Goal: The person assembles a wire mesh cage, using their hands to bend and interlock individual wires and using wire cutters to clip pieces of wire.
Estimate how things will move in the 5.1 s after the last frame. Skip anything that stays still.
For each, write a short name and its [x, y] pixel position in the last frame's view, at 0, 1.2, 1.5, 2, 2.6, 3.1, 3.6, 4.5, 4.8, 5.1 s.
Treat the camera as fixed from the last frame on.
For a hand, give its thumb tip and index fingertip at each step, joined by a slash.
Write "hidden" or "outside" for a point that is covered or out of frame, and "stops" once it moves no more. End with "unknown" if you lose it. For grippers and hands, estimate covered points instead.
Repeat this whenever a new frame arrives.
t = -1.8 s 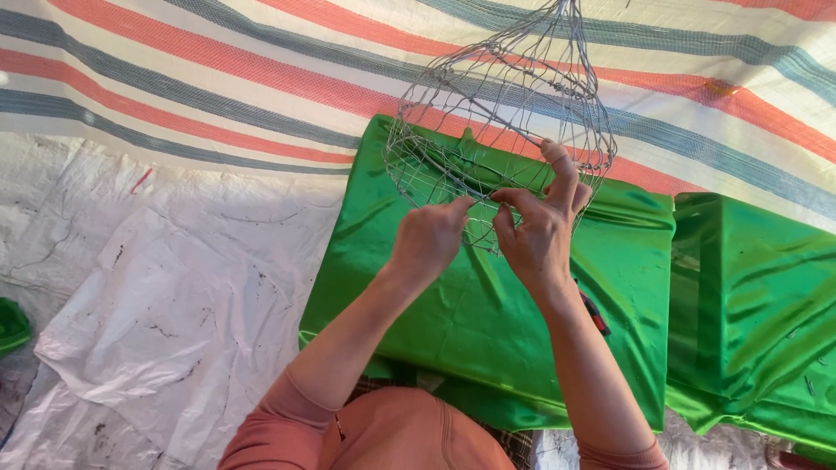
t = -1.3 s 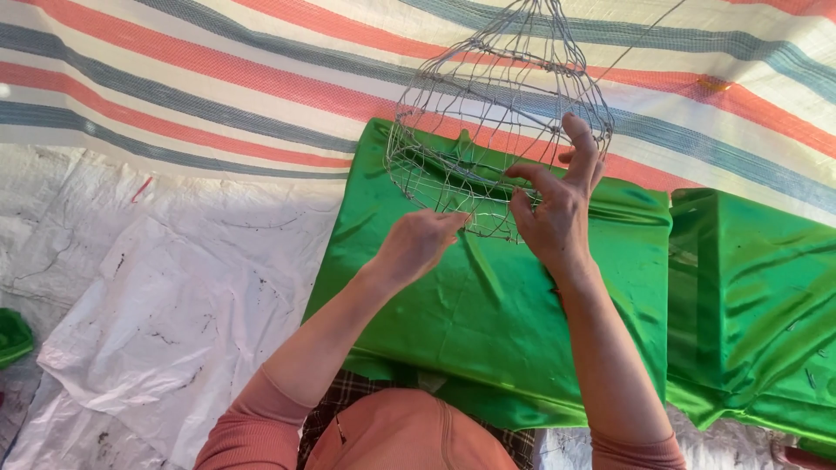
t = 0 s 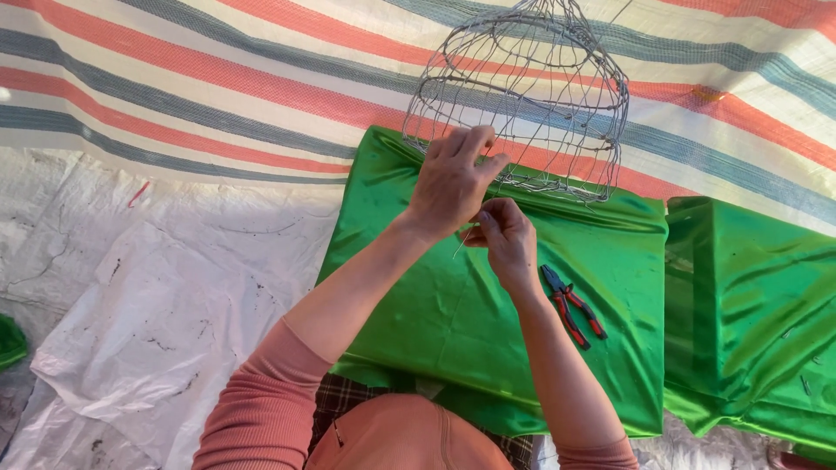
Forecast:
wire mesh cage with hook: [520, 104] [514, 106] [516, 107] [518, 106] [528, 117] [531, 120] [535, 124] [543, 135] stops
left hand: [496, 165]/[501, 161] [500, 192]/[503, 192] [501, 202]/[504, 189] [522, 196]/[522, 188] [547, 201]/[533, 195] [542, 198]/[539, 186] [529, 211]/[530, 199] [539, 226]/[540, 218] [543, 223]/[541, 215] [548, 230]/[547, 227]
right hand: [485, 216]/[482, 212] [490, 215]/[492, 215] [489, 213]/[491, 224] [474, 227]/[476, 221] [509, 215]/[520, 224] [532, 200]/[540, 219] [495, 225]/[514, 231] [523, 237]/[518, 254] [582, 238]/[590, 243] [590, 227]/[596, 232]

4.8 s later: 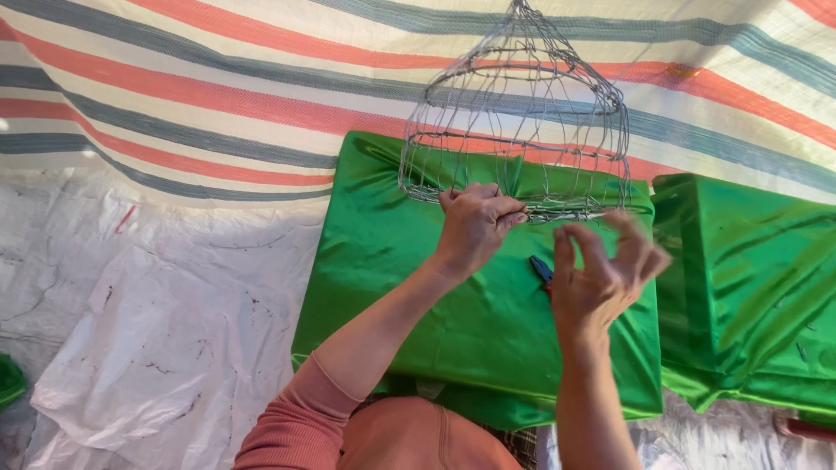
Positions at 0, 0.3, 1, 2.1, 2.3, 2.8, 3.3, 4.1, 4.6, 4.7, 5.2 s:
wire mesh cage with hook: [517, 124] [513, 127] [515, 136] [526, 133] [525, 143] [515, 148] [522, 155] [522, 162] [523, 167] [525, 167] [529, 172]
left hand: [525, 215]/[523, 207] [531, 222]/[529, 219] [532, 232]/[527, 228] [544, 216]/[539, 212] [535, 230]/[531, 223] [529, 246]/[525, 240] [522, 257]/[520, 250] [506, 273]/[518, 250] [514, 274]/[523, 262] [519, 278]/[530, 261] [534, 269]/[532, 255]
right hand: [563, 227]/[571, 231] [571, 215]/[578, 219] [542, 180]/[557, 202] [553, 207]/[552, 217] [502, 263]/[515, 267] [575, 200]/[575, 192] [544, 205]/[538, 196] [568, 235]/[577, 247] [533, 284]/[518, 290] [532, 286]/[518, 294] [534, 293]/[520, 303]

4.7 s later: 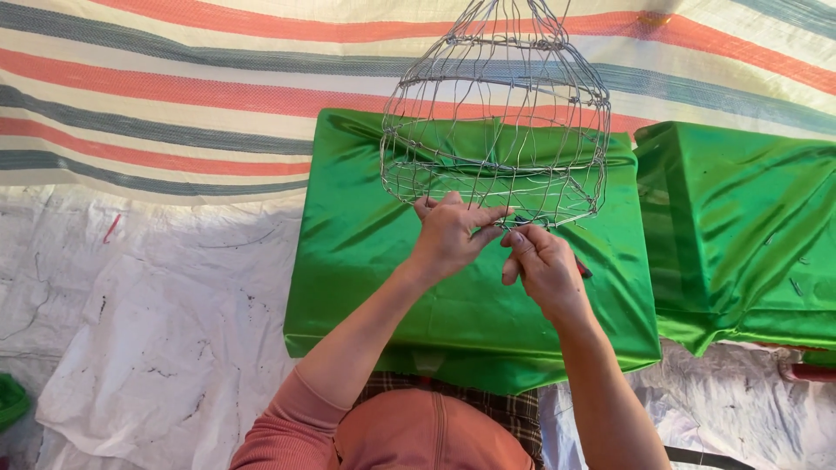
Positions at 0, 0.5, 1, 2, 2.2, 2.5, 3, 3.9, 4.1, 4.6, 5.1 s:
wire mesh cage with hook: [496, 115] [500, 119] [506, 122] [510, 127] [511, 125] [513, 125] [511, 131] [514, 98] [517, 98] [508, 129] [504, 144]
left hand: [501, 230]/[511, 211] [515, 217]/[512, 206] [516, 219]/[518, 211] [511, 219]/[505, 221] [511, 220]/[506, 220] [509, 219]/[507, 218] [498, 247]/[498, 233] [481, 174]/[517, 138] [496, 190]/[521, 155] [494, 251]/[497, 238] [490, 260]/[488, 248]
right hand: [514, 235]/[501, 245] [516, 242]/[504, 254] [520, 252]/[507, 261] [483, 272]/[478, 266] [490, 251]/[475, 258] [487, 243]/[481, 261] [486, 256]/[494, 263] [567, 161]/[566, 155] [559, 189]/[559, 184] [527, 173]/[536, 180] [532, 196]/[528, 204]

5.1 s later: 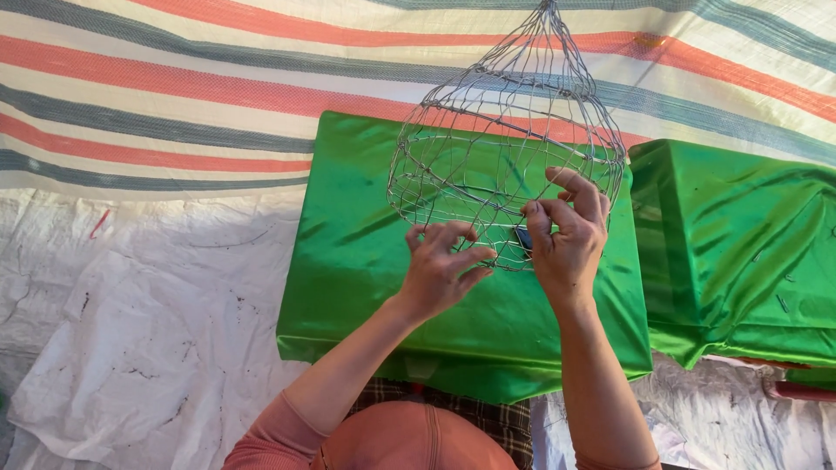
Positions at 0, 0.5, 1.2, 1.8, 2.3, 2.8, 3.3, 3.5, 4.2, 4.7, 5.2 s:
wire mesh cage with hook: [507, 151] [506, 133] [504, 122] [503, 139] [504, 157] [506, 171] [501, 186] [501, 189] [485, 180] [486, 189] [486, 189]
left hand: [489, 266]/[487, 254] [458, 261]/[455, 239] [470, 230]/[485, 227] [482, 256]/[457, 217] [478, 264]/[459, 257] [480, 281]/[461, 270] [496, 273]/[511, 252] [505, 274]/[494, 262] [492, 245]/[471, 241] [492, 274]/[477, 273] [500, 297]/[476, 283]
right hand: [534, 203]/[529, 211] [544, 145]/[531, 163] [537, 134]/[532, 148] [514, 178]/[511, 198] [500, 216]/[509, 227] [499, 238]/[506, 250] [481, 279]/[489, 286] [485, 288]/[487, 294] [468, 350]/[470, 333] [514, 236]/[519, 227] [501, 274]/[507, 272]

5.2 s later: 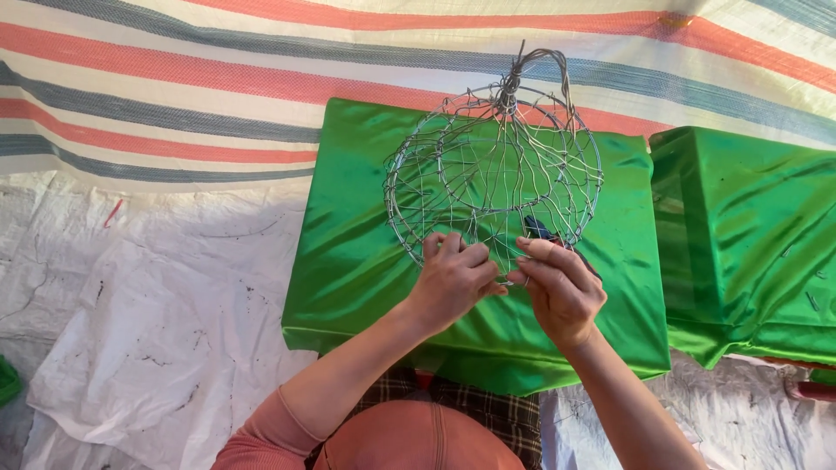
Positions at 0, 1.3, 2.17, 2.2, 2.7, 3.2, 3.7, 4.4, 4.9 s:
left hand: [509, 290]/[484, 275] [508, 276]/[492, 270] [507, 268]/[508, 249] [507, 268]/[514, 245] [507, 270]/[517, 241] [498, 278]/[513, 247] [498, 276]/[492, 262] [495, 269]/[487, 269] [501, 273]/[490, 270]
right hand: [510, 266]/[516, 264] [546, 247]/[519, 223] [474, 298]/[493, 250] [476, 297]/[492, 250] [476, 283]/[505, 231] [496, 276]/[486, 265] [489, 338]/[499, 354] [494, 354]/[475, 340] [556, 328]/[519, 345]

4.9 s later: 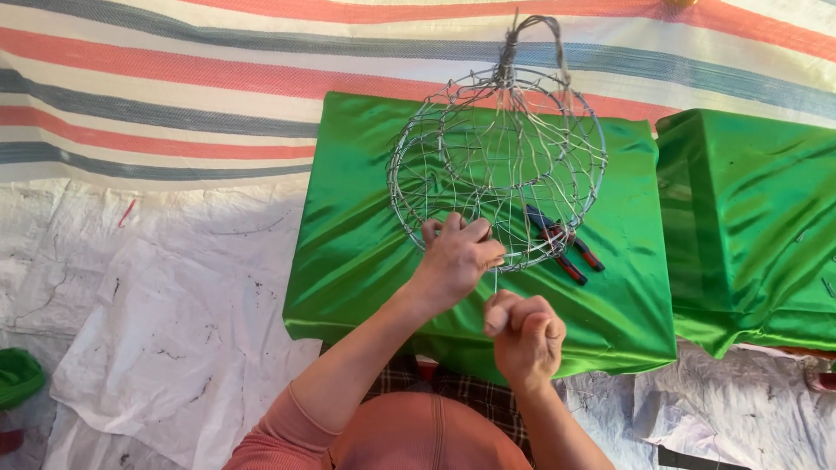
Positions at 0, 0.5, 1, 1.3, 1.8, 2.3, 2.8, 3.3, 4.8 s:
left hand: [500, 263]/[489, 260] [512, 277]/[498, 256] [516, 204]/[490, 155] [531, 175]/[500, 122] [499, 179]/[502, 124] [508, 179]/[504, 132] [511, 184]/[506, 149] [495, 242]/[498, 236] [501, 184]/[506, 151]
right hand: [552, 316]/[516, 335] [588, 194]/[558, 230] [542, 223]/[549, 207] [527, 221]/[542, 206] [528, 221]/[540, 206] [494, 229]/[519, 207] [506, 210]/[511, 204] [514, 262]/[518, 245] [539, 199]/[540, 197]

